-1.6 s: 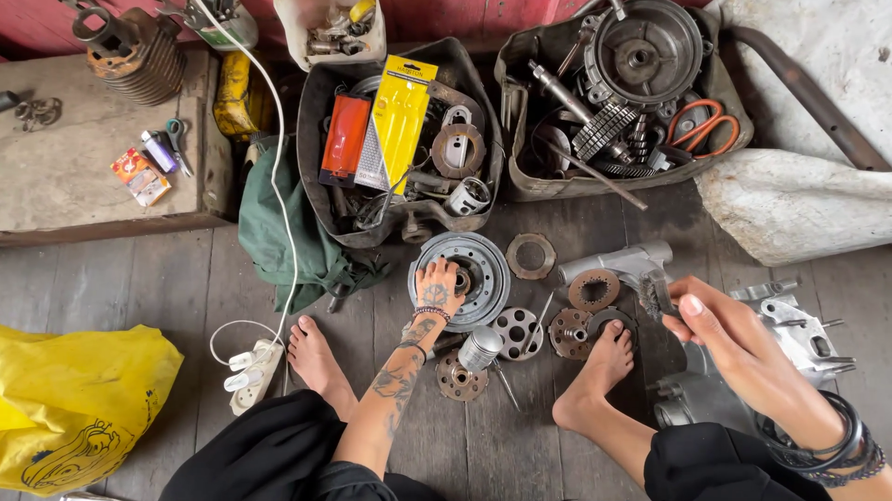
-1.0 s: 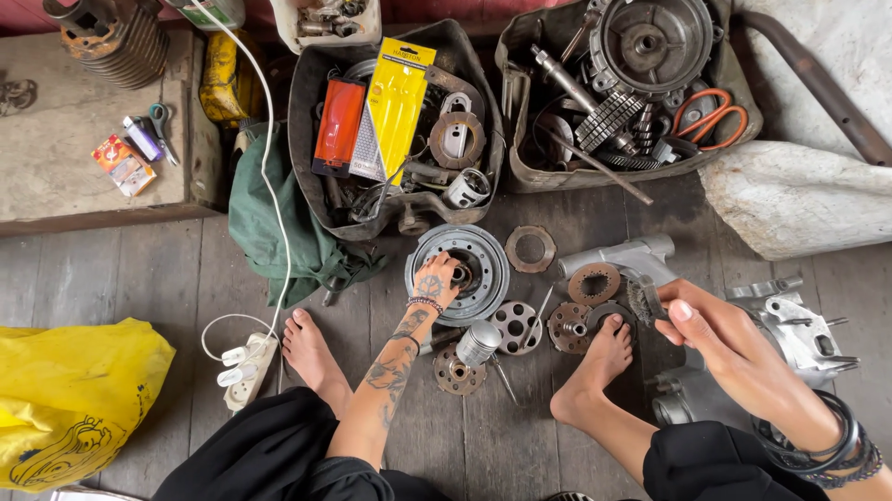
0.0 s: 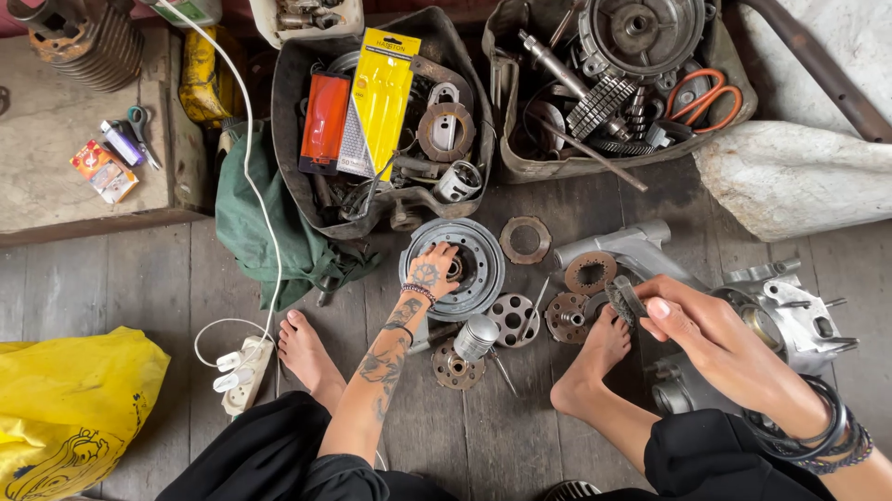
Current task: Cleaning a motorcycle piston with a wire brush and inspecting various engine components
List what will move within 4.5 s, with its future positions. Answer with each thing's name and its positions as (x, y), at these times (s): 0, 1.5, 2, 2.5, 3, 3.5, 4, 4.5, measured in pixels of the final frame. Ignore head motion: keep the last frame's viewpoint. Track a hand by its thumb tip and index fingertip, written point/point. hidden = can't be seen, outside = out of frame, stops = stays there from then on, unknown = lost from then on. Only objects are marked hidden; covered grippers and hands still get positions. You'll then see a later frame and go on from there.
black-handled wire brush: (630, 302) (621, 309) (616, 312) (612, 312) (612, 309) (607, 309) stops
right hand: (650, 301)/(629, 319) (646, 308)/(624, 326) (641, 312)/(616, 324) (637, 312)/(614, 322) (636, 310)/(612, 316) (631, 309)/(610, 316) (628, 308)/(609, 322) (625, 309)/(606, 323)

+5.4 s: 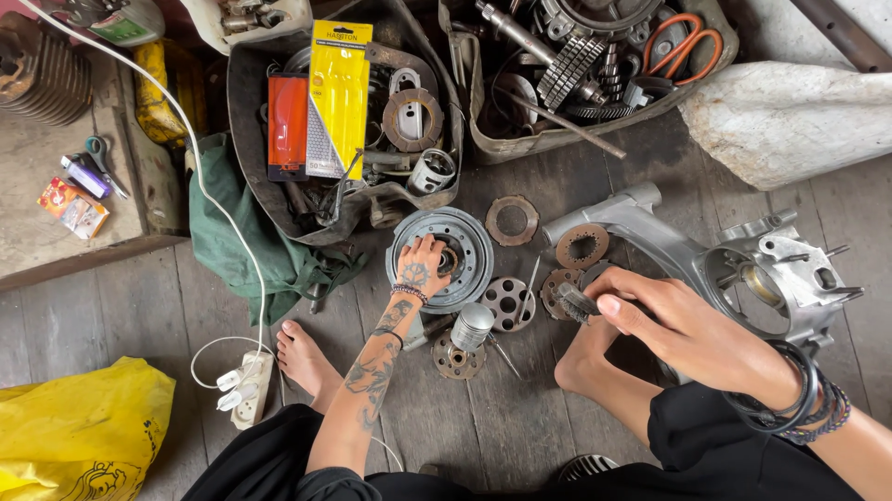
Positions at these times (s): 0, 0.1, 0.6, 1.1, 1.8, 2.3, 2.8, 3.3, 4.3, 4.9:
black-handled wire brush: (581, 302) (580, 302) (577, 301) (576, 301) (579, 305) (577, 304) (571, 306) (579, 301) (606, 307) (614, 311)
left hand: (450, 274)/(440, 249) (448, 269)/(440, 245) (445, 276)/(437, 249) (447, 268)/(437, 240) (450, 273)/(441, 239) (450, 276)/(449, 240) (447, 268)/(444, 239) (411, 267)/(400, 235) (381, 319)/(381, 301) (476, 327)/(457, 294)
right hand: (604, 299)/(589, 313) (605, 299)/(588, 310) (602, 300)/(586, 311) (601, 301)/(587, 312) (602, 301)/(584, 310) (598, 300)/(582, 311) (594, 304)/(580, 313) (603, 300)/(591, 313) (624, 300)/(649, 335) (632, 305)/(653, 338)

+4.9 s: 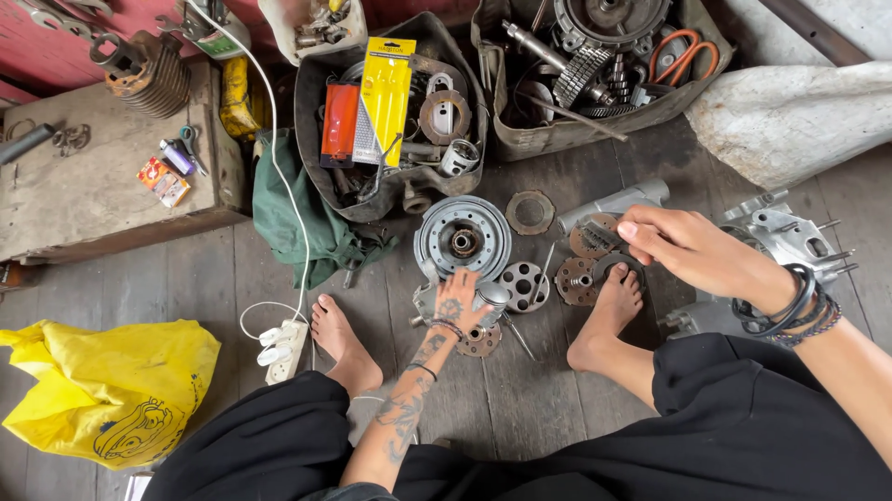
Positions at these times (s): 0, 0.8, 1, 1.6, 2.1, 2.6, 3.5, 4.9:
silver piston: (492, 302) (478, 275) (465, 296) (436, 306) (375, 341) (380, 352) (386, 353) (386, 341)
black-handled wire brush: (609, 237) (581, 235) (542, 240) (475, 272) (457, 334) (462, 313) (470, 297) (459, 292)
left hand: (495, 305)/(479, 275) (450, 280)/(485, 231) (457, 318)/(452, 250) (440, 333)/(424, 282) (390, 372)/(377, 309) (404, 382)/(391, 322) (410, 380)/(395, 319) (381, 371)/(388, 306)
right hand: (623, 228)/(643, 261) (587, 237)/(584, 241) (550, 242)/(555, 245) (471, 273)/(489, 278) (433, 360)/(461, 346) (441, 334)/(471, 320) (458, 309)/(487, 293) (449, 303)/(475, 287)

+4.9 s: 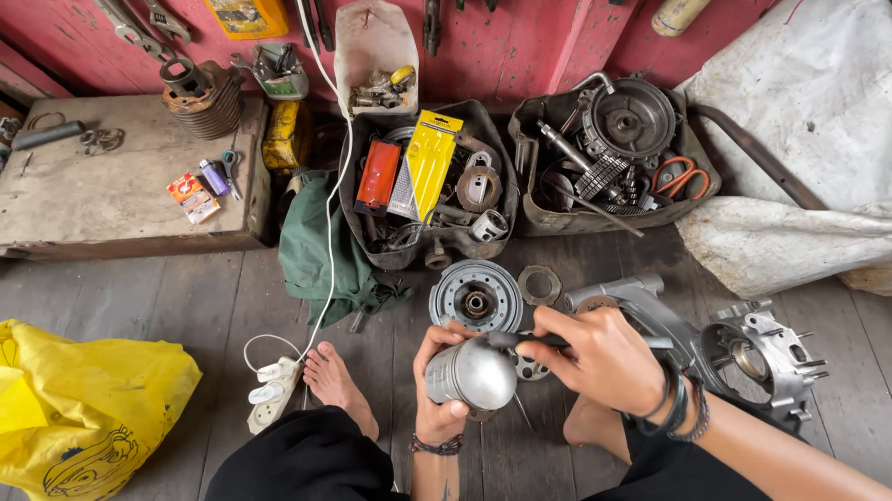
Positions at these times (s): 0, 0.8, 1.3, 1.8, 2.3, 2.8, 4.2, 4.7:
silver piston: (471, 376) (469, 340) (478, 350) (470, 348) (473, 354) (467, 353) (471, 363) (479, 372)
black-handled wire brush: (530, 340) (535, 338) (535, 347) (517, 378) (527, 363) (513, 395) (526, 395) (538, 379)
left hand: (463, 405)/(461, 344) (440, 344)/(474, 316) (463, 364)/(450, 313) (458, 364)/(447, 323) (458, 367)/(451, 326) (456, 366)/(454, 329) (429, 355)/(482, 316) (436, 365)/(469, 320)
right hand: (521, 349)/(544, 337) (541, 344)/(541, 335) (541, 355)/(543, 350) (518, 386)/(530, 382) (532, 373)/(536, 370) (515, 405)/(522, 394) (529, 402)/(535, 395) (539, 389)/(536, 381)

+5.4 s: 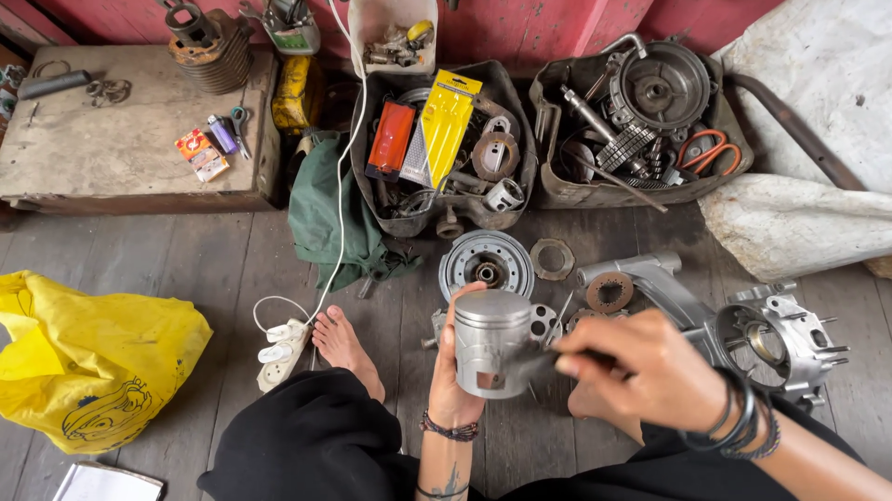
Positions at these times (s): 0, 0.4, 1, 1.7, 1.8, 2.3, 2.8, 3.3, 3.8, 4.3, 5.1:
black-handled wire brush: (557, 355) (564, 352) (549, 350) (560, 329) (541, 361) (544, 355) (561, 339) (550, 376) (553, 364) (568, 335) (548, 364)
left hand: (446, 331)/(483, 288) (454, 336)/(490, 286) (494, 356)/(506, 290) (452, 327)/(499, 293) (448, 323)/(498, 289) (434, 321)/(498, 281) (453, 324)/(515, 291) (448, 321)/(517, 289) (451, 319)/(518, 293) (451, 330)/(511, 291) (467, 339)/(482, 288)
right hand: (560, 363)/(561, 357) (569, 359)/(567, 352) (553, 355)/(557, 347) (563, 331)/(565, 326) (542, 369)/(548, 363) (546, 362)/(548, 354) (567, 343)/(563, 338) (552, 384)/(558, 376) (554, 373)/(558, 365) (574, 339)/(570, 334) (551, 373)/(555, 366)

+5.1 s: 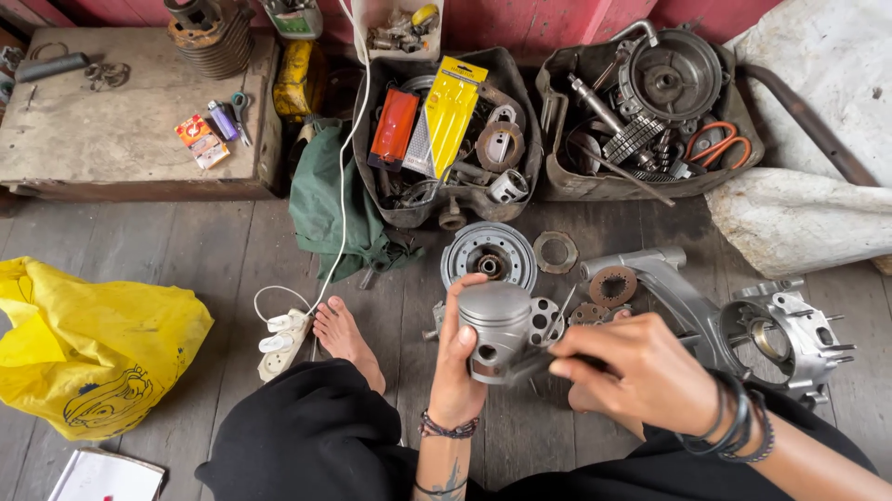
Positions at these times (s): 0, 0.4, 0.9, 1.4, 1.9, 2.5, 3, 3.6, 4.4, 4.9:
silver piston: (495, 330) (488, 331) (501, 333) (511, 324) (508, 314) (511, 320) (498, 332) (499, 325) (488, 316) (508, 333)
black-handled wire brush: (551, 358) (546, 364) (565, 340) (578, 312) (576, 311) (557, 344) (571, 330) (584, 327) (553, 356) (559, 350)
left hand: (470, 332)/(485, 281) (465, 332)/(477, 280) (492, 352)/(500, 285) (475, 329)/(488, 280) (508, 343)/(483, 293) (503, 342)/(486, 295) (449, 327)/(488, 284) (462, 333)/(487, 274) (487, 338)/(471, 277) (505, 357)/(491, 287)
right hand: (553, 367)/(558, 360) (549, 369)/(560, 365) (569, 355)/(566, 340) (583, 317)/(587, 310) (576, 329)/(575, 313) (556, 364)/(550, 343) (579, 336)/(580, 333) (587, 334)/(587, 324) (556, 366)/(570, 355) (551, 362)/(567, 347)

